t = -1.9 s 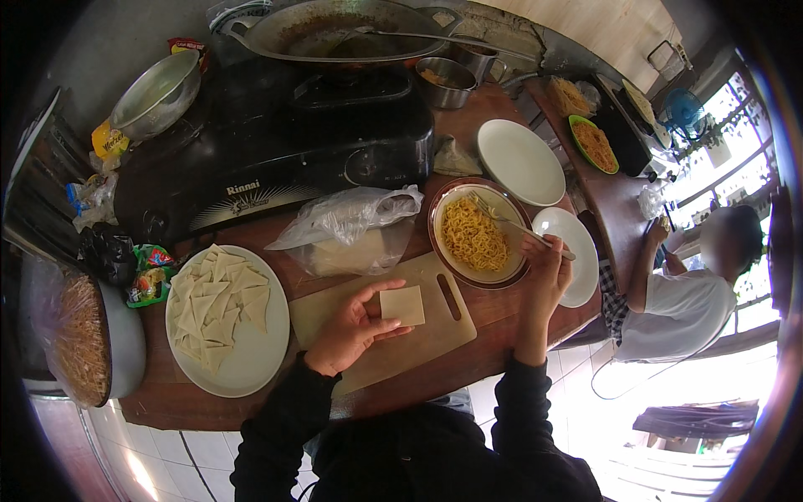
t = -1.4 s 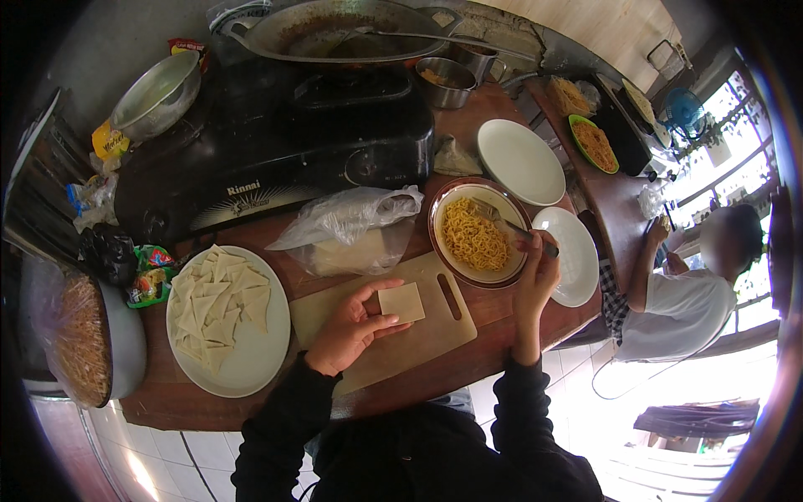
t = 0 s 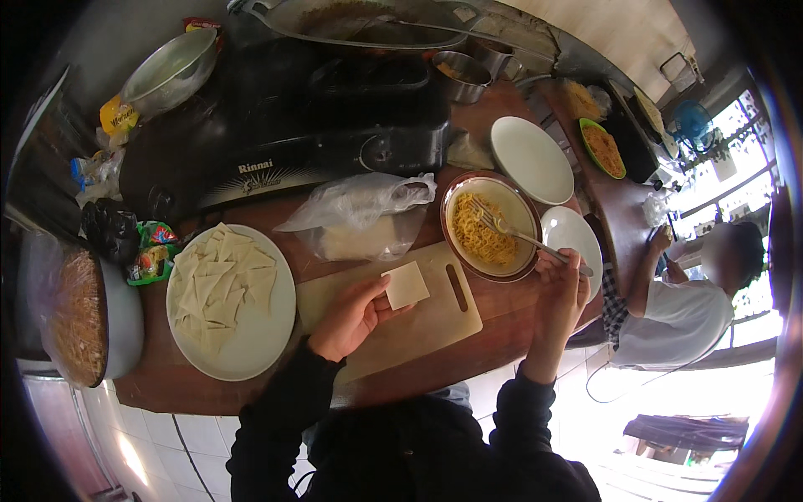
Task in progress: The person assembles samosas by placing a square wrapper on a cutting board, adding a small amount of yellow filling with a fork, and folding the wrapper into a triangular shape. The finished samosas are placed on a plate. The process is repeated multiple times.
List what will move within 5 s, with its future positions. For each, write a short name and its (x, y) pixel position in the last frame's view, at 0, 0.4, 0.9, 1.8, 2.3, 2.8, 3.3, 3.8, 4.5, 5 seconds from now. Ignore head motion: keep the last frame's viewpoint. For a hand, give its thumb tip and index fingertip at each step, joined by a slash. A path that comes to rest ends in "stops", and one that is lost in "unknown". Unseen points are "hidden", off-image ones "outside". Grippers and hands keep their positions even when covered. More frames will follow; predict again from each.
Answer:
metal fork: (531, 240) (477, 269) (472, 284) (476, 269) (471, 261) (469, 276) (477, 282) (471, 290) (473, 291) (482, 280)
left hand: (381, 276)/(403, 273) (376, 266)/(402, 265) (378, 268)/(403, 266) (381, 269)/(404, 267) (378, 267)/(404, 265) (376, 266)/(403, 265) (373, 262)/(398, 262) (377, 268)/(399, 264) stops
right hand: (577, 260)/(562, 252) (535, 271)/(518, 266) (513, 287)/(506, 279) (511, 263)/(506, 256) (517, 253)/(510, 242) (525, 273)/(512, 268) (533, 282)/(523, 276) (527, 295)/(519, 287) (528, 298)/(518, 291) (538, 287)/(529, 278)

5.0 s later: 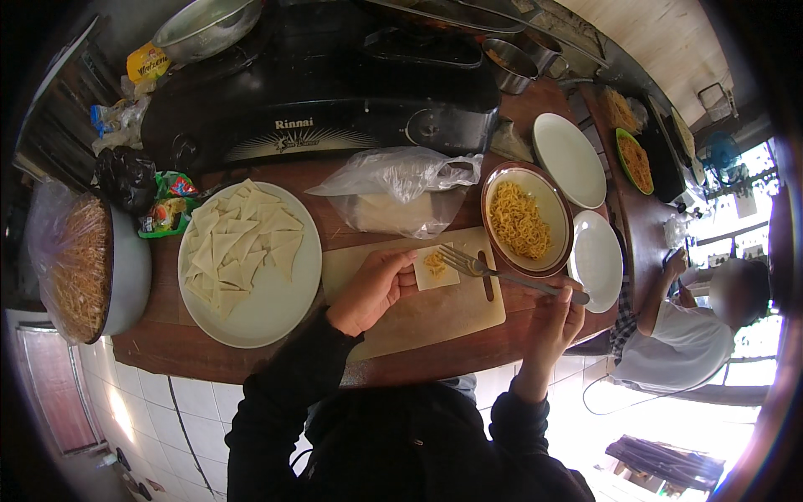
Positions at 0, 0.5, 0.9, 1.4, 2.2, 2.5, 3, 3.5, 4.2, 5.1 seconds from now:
metal fork: (512, 277) (506, 282) (508, 277) (511, 284) (510, 279) (534, 273) (577, 229) (575, 232) (604, 239) (581, 248)
right hand: (566, 293)/(558, 282) (563, 287)/(550, 280) (566, 281)/(550, 276) (573, 291)/(558, 283) (566, 282)/(556, 275) (594, 281)/(583, 272) (605, 243)/(599, 236) (610, 252)/(600, 246) (652, 280)/(640, 265) (620, 268)/(611, 262)

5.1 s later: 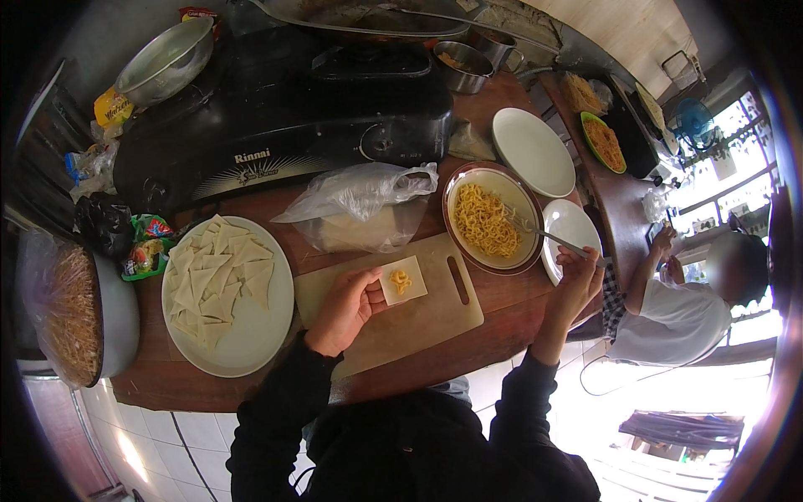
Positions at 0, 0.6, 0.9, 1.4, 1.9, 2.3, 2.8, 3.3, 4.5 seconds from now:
metal fork: (553, 238) (502, 264) (482, 270) (493, 272) (496, 271) (502, 271) (542, 252) (533, 250) (472, 276)
right hand: (596, 253)/(586, 248) (571, 260)/(555, 256) (544, 266)/(532, 259) (562, 269)/(545, 262) (573, 271)/(553, 261) (582, 273)/(563, 263) (595, 266)/(580, 257) (579, 266)/(570, 262) (537, 277)/(524, 272)

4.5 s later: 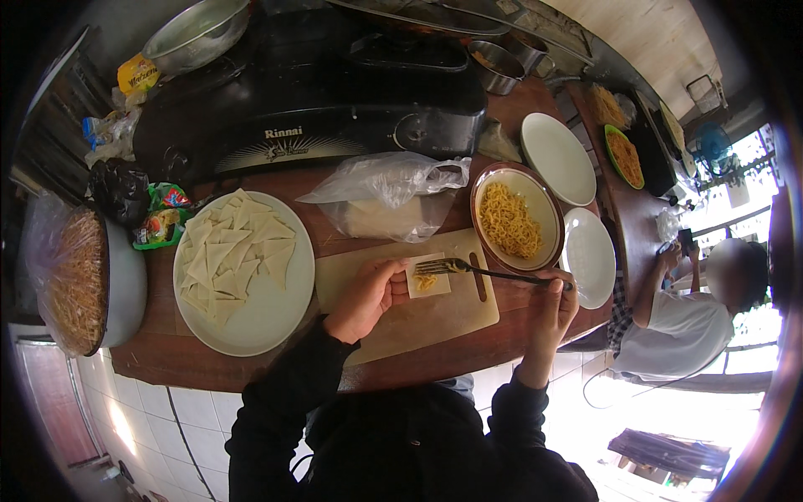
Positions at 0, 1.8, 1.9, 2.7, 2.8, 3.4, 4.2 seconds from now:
metal fork: (493, 274) (494, 279) (493, 279) (498, 279) (499, 279) (534, 267) (535, 259)
right hand: (556, 281)/(544, 274) (561, 284)/(547, 277) (560, 282)/(546, 276) (567, 269)/(549, 272) (571, 267)/(552, 272) (602, 268)/(583, 268) (567, 286)/(555, 285)

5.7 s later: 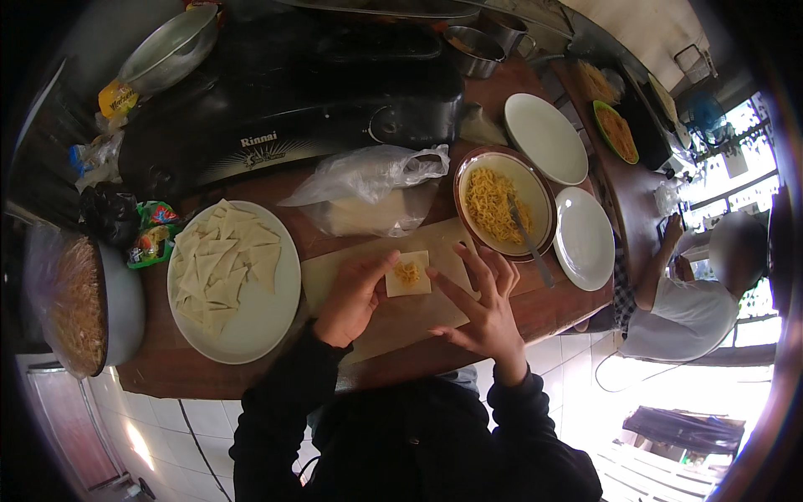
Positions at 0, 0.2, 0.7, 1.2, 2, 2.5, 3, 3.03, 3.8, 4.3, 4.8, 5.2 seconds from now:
square dough wrapper: (408, 274) (411, 277) (415, 280) (409, 274) (437, 299) (435, 305) (437, 300) (436, 302) (425, 279) (413, 269) (411, 272) (414, 277)
left hand: (391, 255)/(403, 262) (394, 254)/(406, 266) (396, 263)/(410, 266) (391, 254)/(412, 256) (416, 308)/(440, 288) (417, 309)/(438, 296) (415, 307)/(434, 295) (415, 308)/(433, 296) (408, 288)/(430, 266) (388, 256)/(409, 253) (389, 257)/(414, 252) (401, 260)/(425, 255)
right hand: (428, 328)/(438, 274) (421, 319)/(430, 263) (429, 317)/(435, 270) (528, 303)/(544, 264) (571, 262)/(586, 239) (439, 346)/(433, 283) (462, 352)/(459, 286) (457, 350)/(453, 285) (449, 358)/(449, 299) (419, 315)/(412, 300) (420, 305)/(414, 297) (425, 304)/(424, 299)

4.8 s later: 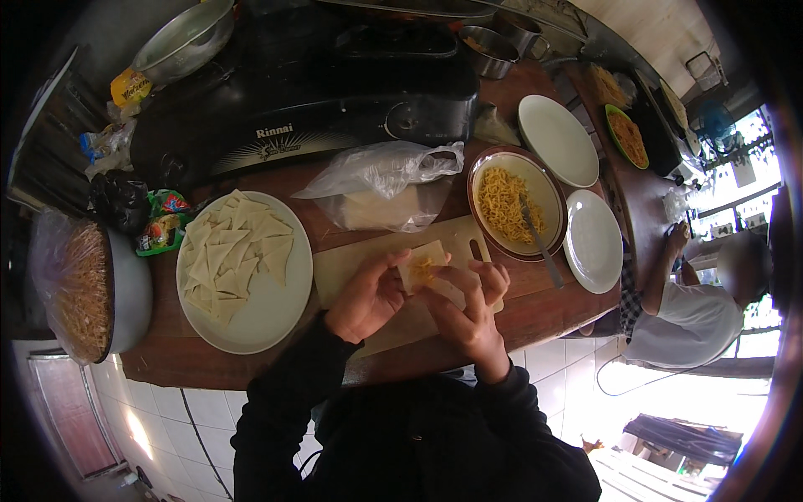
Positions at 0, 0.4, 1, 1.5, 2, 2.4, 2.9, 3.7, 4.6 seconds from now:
square dough wrapper: (423, 267) (426, 272) (426, 265) (433, 266) (434, 287) (430, 286) (430, 288) (427, 285) (424, 273)
left hand: (402, 252)/(427, 248) (414, 255)/(437, 251) (422, 269)/(435, 258) (417, 271)/(431, 258) (414, 293)/(423, 277) (414, 293)/(424, 279) (413, 291)/(421, 277) (409, 291)/(413, 273) (409, 279)/(422, 268)
right hand: (431, 301)/(425, 292) (436, 299)/(435, 295) (439, 273)/(447, 262) (436, 275)/(453, 255) (435, 300)/(447, 282) (434, 295)/(444, 287) (421, 301)/(430, 283) (422, 301)/(429, 283) (432, 289)/(437, 290)

